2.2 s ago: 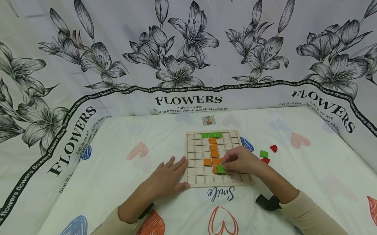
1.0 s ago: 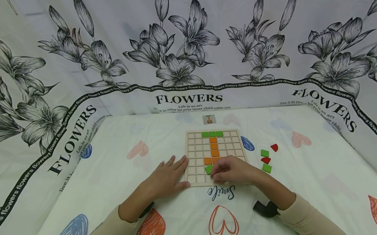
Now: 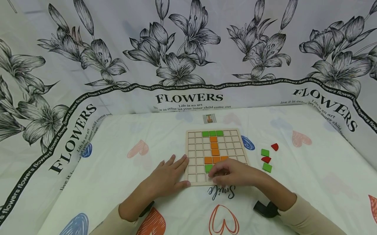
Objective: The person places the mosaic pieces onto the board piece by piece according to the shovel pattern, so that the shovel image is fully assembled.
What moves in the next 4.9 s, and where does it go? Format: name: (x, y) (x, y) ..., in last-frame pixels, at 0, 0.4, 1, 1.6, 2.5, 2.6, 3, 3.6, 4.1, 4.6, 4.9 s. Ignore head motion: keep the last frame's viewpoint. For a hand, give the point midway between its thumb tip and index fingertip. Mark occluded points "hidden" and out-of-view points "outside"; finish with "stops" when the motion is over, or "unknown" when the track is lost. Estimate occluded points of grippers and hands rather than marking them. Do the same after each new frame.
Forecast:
green square tile: (265, 153) (265, 153) (264, 152) (260, 153) (256, 155) (254, 156) (249, 158) (235, 164) (226, 166) stops
right hand: (207, 181) (214, 174) (262, 153) (259, 153) (253, 153) (251, 154) (245, 156) (232, 162) (223, 165) (223, 168) (222, 170)

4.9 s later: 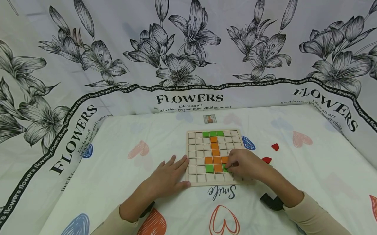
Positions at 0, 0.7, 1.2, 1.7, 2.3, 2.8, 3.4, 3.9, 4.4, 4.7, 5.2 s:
green square tile: hidden (265, 166) (262, 165) (259, 164) (252, 163) (238, 168) (225, 178) (221, 177) stops
right hand: (223, 171) (265, 167) (262, 167) (256, 167) (247, 170) (233, 174) (220, 183) (218, 182) (215, 182) (217, 182) (253, 162)

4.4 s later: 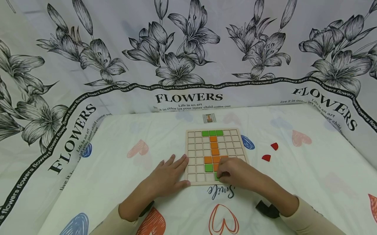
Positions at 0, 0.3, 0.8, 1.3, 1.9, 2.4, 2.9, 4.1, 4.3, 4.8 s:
red quarter-circle tile: (266, 157) (266, 157) (261, 155) (256, 153) (250, 156) (238, 164) (224, 172) (210, 176) stops
right hand: (214, 181) (216, 182) (252, 161) (251, 158) (245, 162) (232, 170) (220, 177) (209, 183) (208, 184) (210, 187)

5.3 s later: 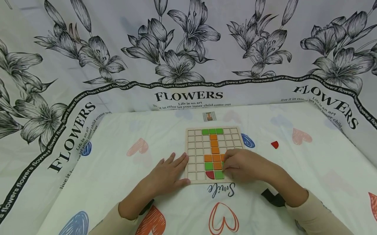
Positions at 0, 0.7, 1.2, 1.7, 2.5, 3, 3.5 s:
red quarter-circle tile: (275, 144) (274, 144) (272, 145) (269, 146) (251, 156) (237, 169) (227, 174)
right hand: (222, 173) (268, 149) (264, 149) (262, 153) (244, 164) (229, 177) (220, 181)

